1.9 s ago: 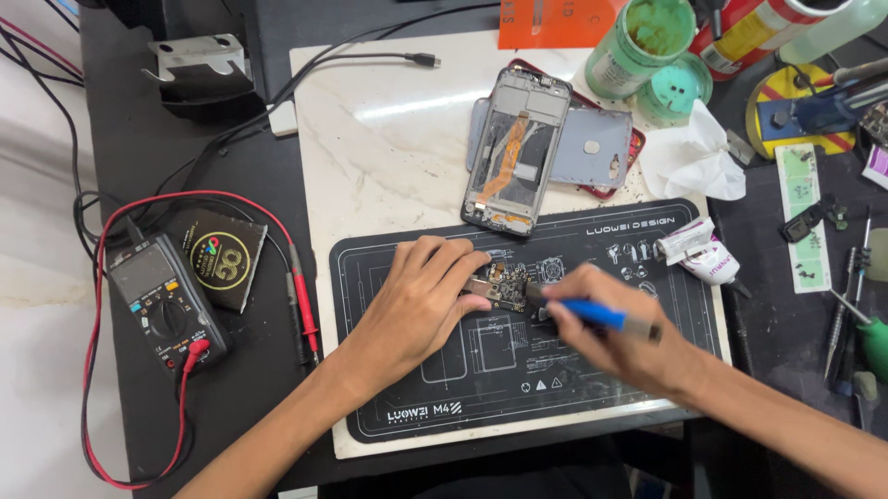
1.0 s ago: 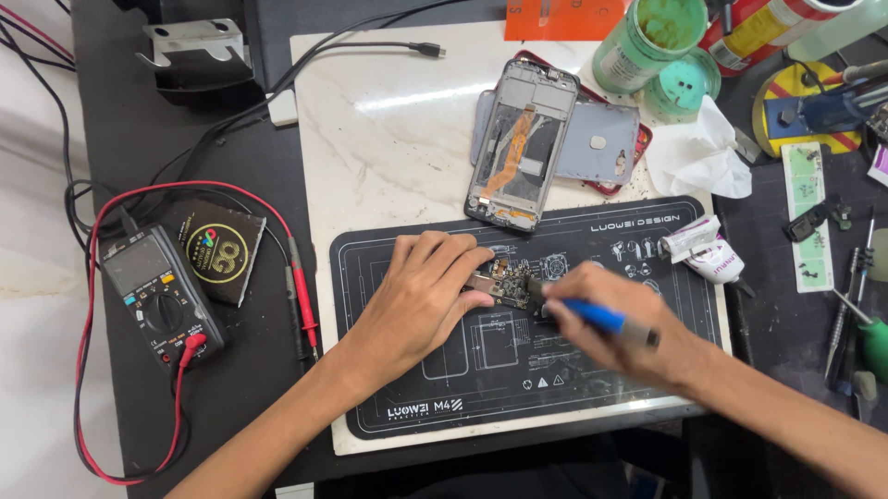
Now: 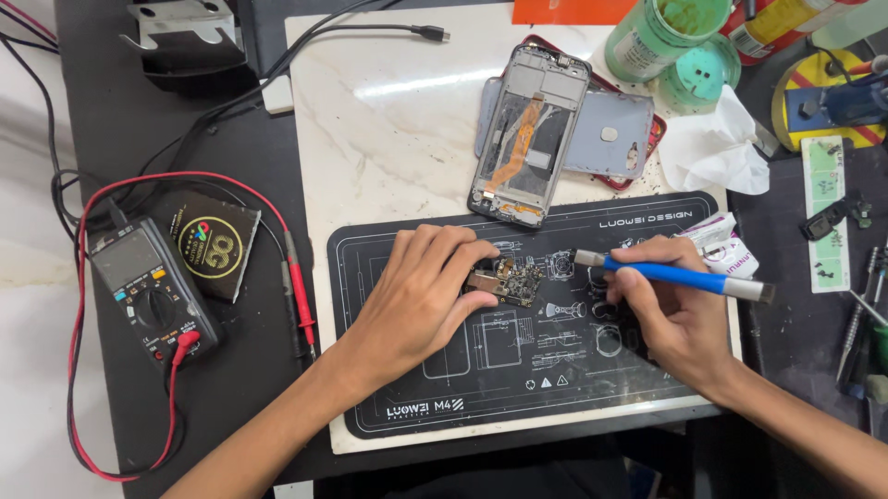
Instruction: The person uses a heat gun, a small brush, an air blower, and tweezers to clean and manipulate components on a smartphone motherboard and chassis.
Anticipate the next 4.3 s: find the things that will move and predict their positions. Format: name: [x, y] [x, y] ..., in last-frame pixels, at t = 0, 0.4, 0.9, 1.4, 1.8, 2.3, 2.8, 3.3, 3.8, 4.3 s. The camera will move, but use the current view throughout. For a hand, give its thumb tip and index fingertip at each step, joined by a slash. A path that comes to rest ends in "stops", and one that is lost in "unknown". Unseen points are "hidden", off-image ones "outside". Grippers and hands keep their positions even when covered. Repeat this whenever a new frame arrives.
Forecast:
blue double-ended brush: [672, 276] [661, 281] [620, 291] [597, 312] [604, 300] [604, 314] [615, 304] [613, 307] [627, 290] [628, 278]
left hand: [494, 302]/[488, 250] [497, 303]/[493, 252] [494, 313]/[487, 259] [493, 315]/[487, 259] [494, 315]/[487, 258] [492, 313]/[486, 258] [492, 312]/[485, 256] [494, 315]/[487, 258] stops
right hand: [625, 276]/[625, 255] [614, 288]/[605, 260] [569, 307]/[567, 284] [555, 307]/[551, 284] [554, 311]/[553, 294] [561, 307]/[561, 296] [560, 317]/[558, 298] [566, 302]/[562, 281] [576, 291]/[578, 274] [587, 303]/[637, 310]

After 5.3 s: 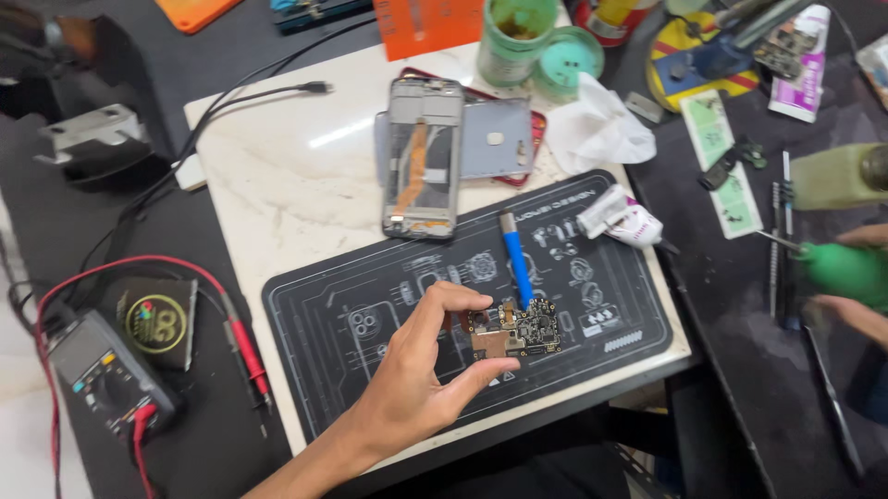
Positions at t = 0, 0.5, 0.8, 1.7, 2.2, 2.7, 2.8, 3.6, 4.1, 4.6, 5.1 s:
smartphone motherboard: [513, 328] [510, 323] [479, 285] [450, 304] [462, 315] [461, 314] [462, 313] [457, 317] [461, 314] [475, 350] [487, 367]
green rubber air blower: [846, 272] [794, 251] [751, 166] [561, 340] [592, 284] [536, 286] [534, 289] [505, 295] [559, 302] [623, 251] [609, 337]
white tissue: [598, 130] [598, 130] [598, 130] [452, 273] [427, 268] stops
left hand: [511, 369]/[484, 303] [500, 351]/[482, 292] [485, 319]/[448, 272] [460, 337]/[406, 292] [474, 343]/[433, 303] [473, 344]/[432, 303] [471, 344]/[432, 302] [472, 346]/[432, 305] [469, 347]/[430, 303] [476, 381]/[429, 331] [476, 409]/[435, 331]
right hand: [804, 305]/[810, 265] [747, 290]/[794, 186] [773, 188]/[745, 124] [527, 368]/[513, 314] [728, 222]/[593, 274] [631, 150]/[562, 281] [617, 150]/[556, 278] [590, 179]/[531, 302] [655, 170]/[567, 300] [654, 210]/[607, 255] [534, 332]/[537, 338]

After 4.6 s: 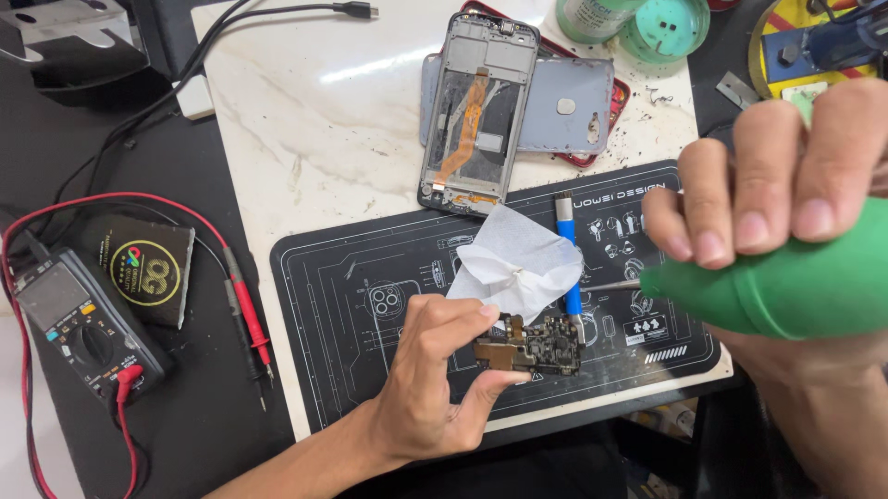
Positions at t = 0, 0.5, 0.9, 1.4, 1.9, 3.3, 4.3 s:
smartphone motherboard: [530, 345] [549, 371] [540, 387] [542, 392] [537, 396] [536, 384] [538, 383]
green rubber air blower: [791, 277] [707, 363] [699, 407] [702, 412] [695, 413] [756, 368] [800, 355]
left hand: [521, 376]/[484, 319] [531, 417]/[501, 326] [510, 433]/[507, 331] [511, 443]/[515, 336] [509, 443]/[509, 345] [513, 434]/[512, 330] [518, 440]/[503, 333]
right hand: [858, 233]/[751, 275] [608, 339]/[603, 343] [622, 388]/[600, 365] [621, 395]/[614, 382] [612, 394]/[627, 395] [714, 364]/[695, 354] [855, 274]/[841, 315]

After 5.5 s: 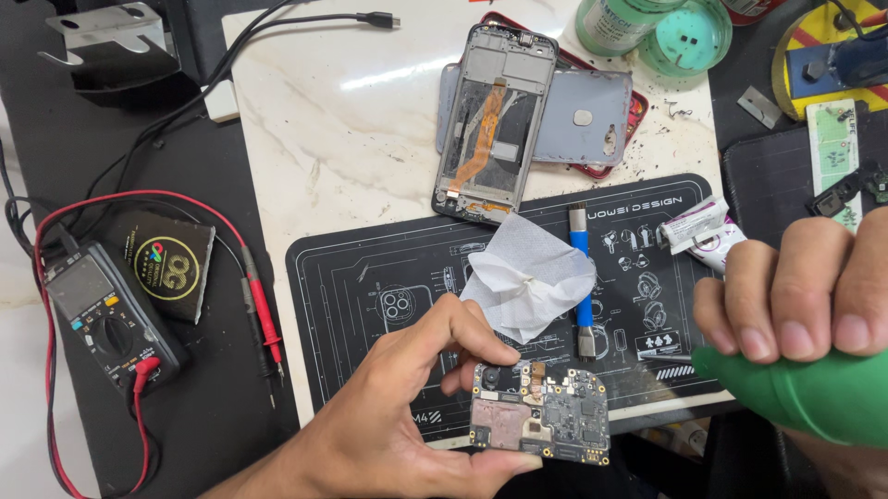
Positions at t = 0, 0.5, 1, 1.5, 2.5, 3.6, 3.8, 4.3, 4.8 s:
smartphone motherboard: [541, 412] [500, 297] [498, 285] [502, 280] [469, 283] [469, 284] [480, 299] stops
blue double-ended brush: [581, 281] [581, 281] [581, 281] [580, 274] outside outside outside [679, 286] [642, 306]
green rubber air blower: [816, 385] [803, 188] [642, 220] [621, 229] stops
black and orange heat gun: hidden hidden hidden hidden hidden hidden outside outside [133, 134]
left hand: [520, 467]/[507, 361] [513, 340]/[470, 298] [514, 337]/[466, 295] [499, 332]/[468, 278] [525, 363]/[491, 313] [564, 320]/[561, 299] [450, 220]/[441, 213] unknown
right hand: [872, 301]/[860, 341] [853, 175]/[852, 80] [599, 257]/[607, 219] [577, 326]/[590, 288] outside outside outside [652, 311]/[664, 281] [603, 301]/[628, 283]

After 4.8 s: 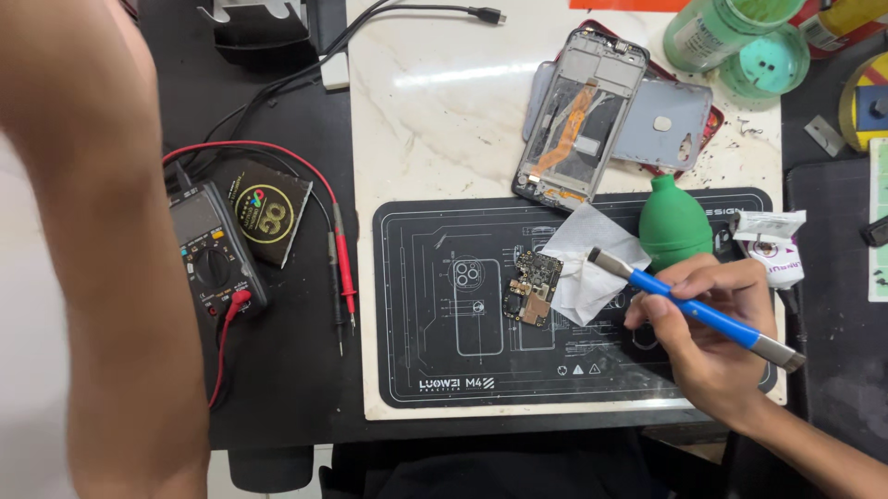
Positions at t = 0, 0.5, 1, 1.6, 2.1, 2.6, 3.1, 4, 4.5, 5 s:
smartphone motherboard: [533, 287] [533, 287] [533, 287] [508, 300] stops
blue double-ended brush: [694, 308] [661, 308] [616, 293] [573, 277] [609, 286] [614, 295] [619, 306] stops
white tissue: [591, 263] [587, 267] [593, 265] [567, 266] [569, 263] stops
black and orange heat gun: [393, 58] [441, 178] [417, 194] [330, 193] [368, 195] [368, 187] [372, 191] [382, 192] stops
right hand: [655, 300]/[683, 284] [614, 300]/[618, 287] [548, 348]/[594, 292] [518, 338]/[555, 281] [567, 293]/[585, 283] [580, 288]/[583, 282] [581, 293]/[587, 284] unknown

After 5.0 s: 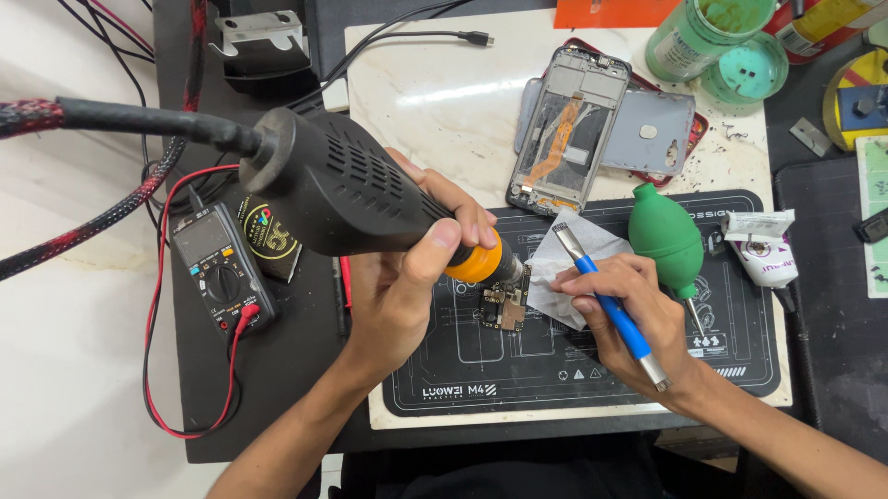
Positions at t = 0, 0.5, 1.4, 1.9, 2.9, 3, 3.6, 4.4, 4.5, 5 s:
left hand: [448, 226]/[434, 188] [450, 226]/[439, 201] [453, 227]/[439, 197] [459, 231]/[452, 210] [446, 226]/[427, 186] [444, 227]/[425, 187] stops

